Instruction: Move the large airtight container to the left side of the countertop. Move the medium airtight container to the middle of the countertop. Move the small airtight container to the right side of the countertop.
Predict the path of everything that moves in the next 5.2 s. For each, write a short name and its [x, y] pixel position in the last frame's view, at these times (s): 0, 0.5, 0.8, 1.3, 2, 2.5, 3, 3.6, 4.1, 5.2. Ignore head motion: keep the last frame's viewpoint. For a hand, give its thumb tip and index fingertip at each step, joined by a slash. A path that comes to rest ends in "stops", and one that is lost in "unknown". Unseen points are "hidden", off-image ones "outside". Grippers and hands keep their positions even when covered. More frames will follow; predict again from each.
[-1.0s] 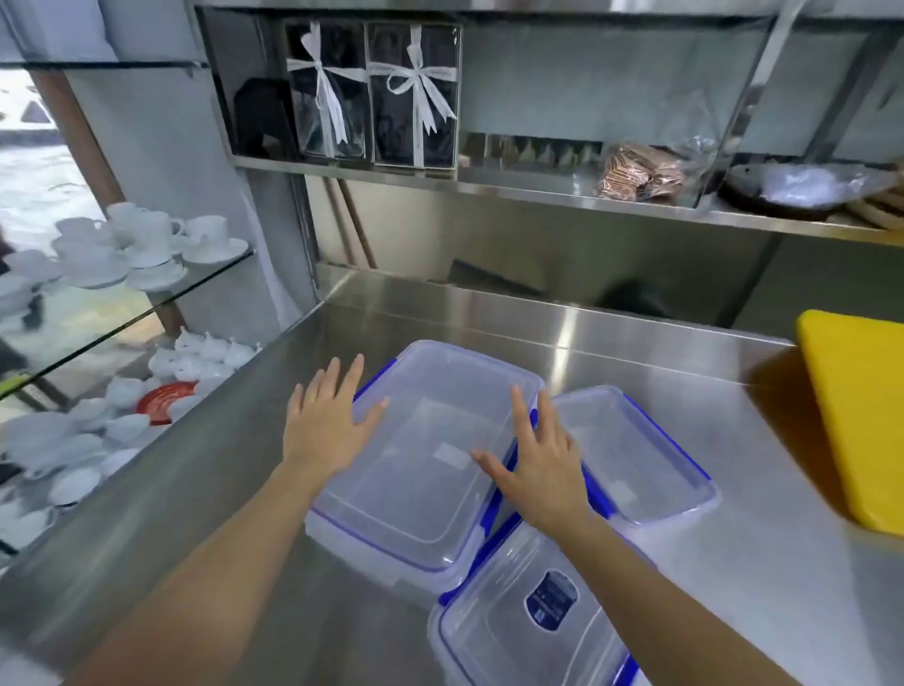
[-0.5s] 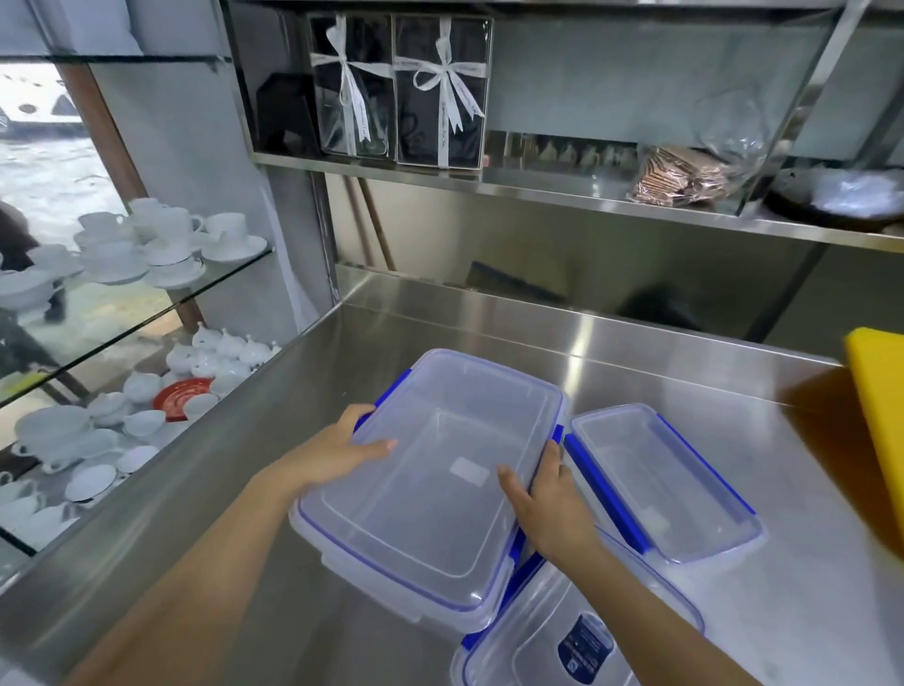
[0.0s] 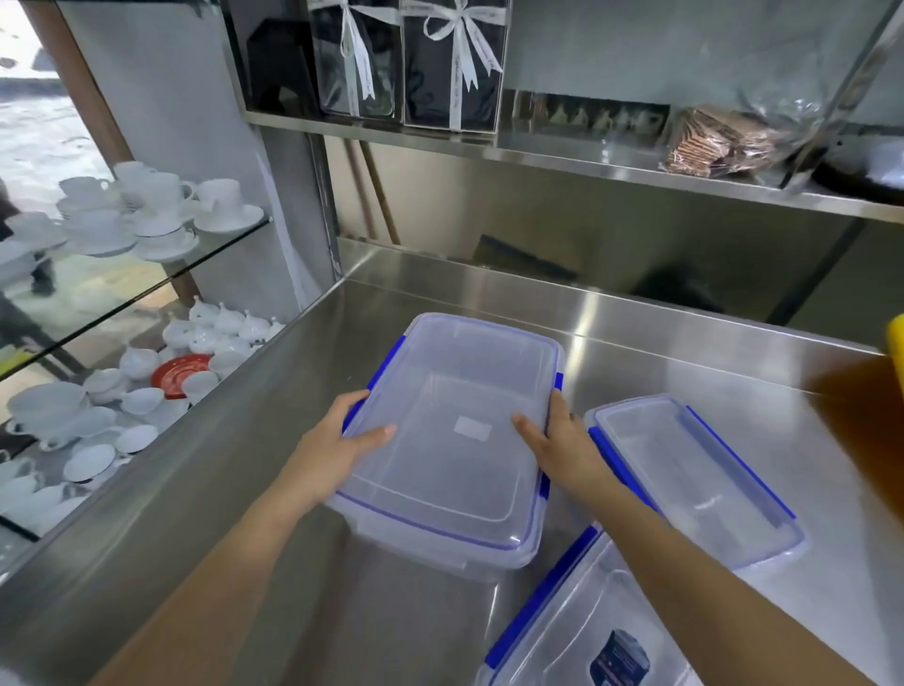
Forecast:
large clear container with blue clips: [455, 438] [453, 367] [454, 346] [451, 344] [431, 341] stops
narrow clear container with plain lid and blue clips: [695, 485] [695, 485] [695, 485] [695, 485] [672, 490] [662, 461] [643, 429] [621, 363] stops
clear container with blue label on lid: [600, 644] [600, 644] [600, 644] [600, 644] [600, 644] [600, 644] [600, 644] [600, 644] [600, 644] [659, 628]
left hand: [394, 428]/[379, 397] [406, 347]/[387, 330] [411, 320]/[394, 307] [412, 304]/[388, 283] [664, 487]/[630, 470] [678, 475]/[608, 403] [627, 473]/[628, 418] [595, 432]/[593, 358] [617, 457]/[591, 414] [620, 539]/[576, 533]
right hand: [514, 412]/[542, 390] [501, 336]/[525, 338] [501, 314]/[523, 316] [531, 317]/[560, 317] [708, 473]/[733, 459] [673, 471]/[699, 430] [663, 498]/[697, 409] [631, 401]/[664, 367] [642, 437]/[671, 405] [705, 565]/[761, 549]

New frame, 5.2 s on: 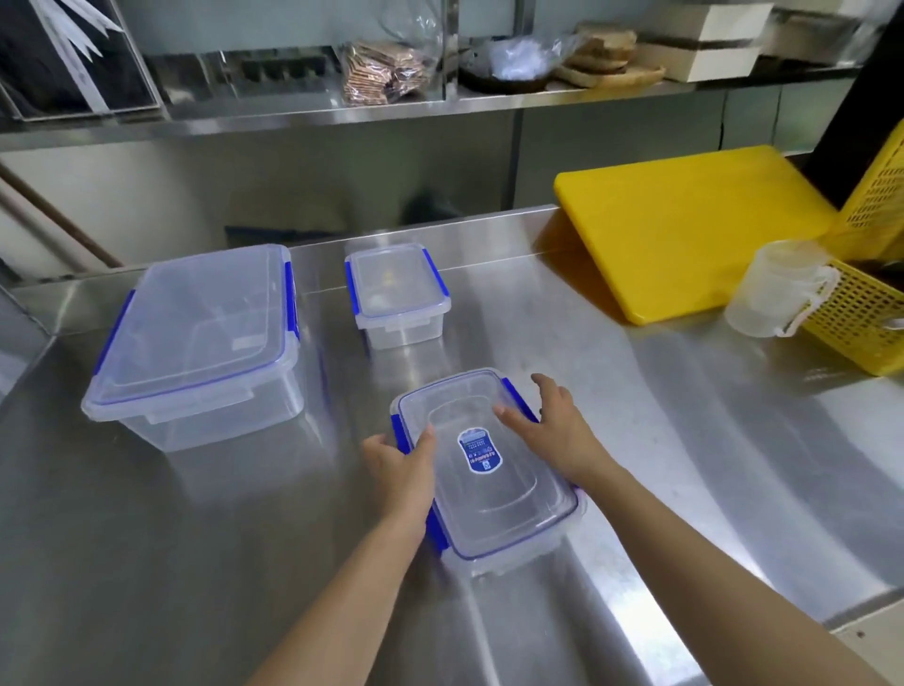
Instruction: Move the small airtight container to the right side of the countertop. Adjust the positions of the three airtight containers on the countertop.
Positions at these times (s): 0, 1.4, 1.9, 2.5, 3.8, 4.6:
large clear container with blue clips: [202, 344] [202, 344] [202, 344] [202, 344] [163, 379] [200, 349]
clear container with blue label on lid: [483, 467] [522, 269] [552, 238] [572, 216] [426, 221] [426, 221]
left hand: [434, 423]/[404, 440] [515, 322]/[487, 289] [550, 298]/[518, 269] [521, 263]/[490, 239] [121, 339]/[59, 336] [135, 346]/[85, 348]
right hand: [491, 403]/[527, 372] [530, 330]/[535, 266] [554, 302]/[562, 249] [547, 290]/[549, 237] [208, 362]/[256, 333] [209, 354]/[254, 327]

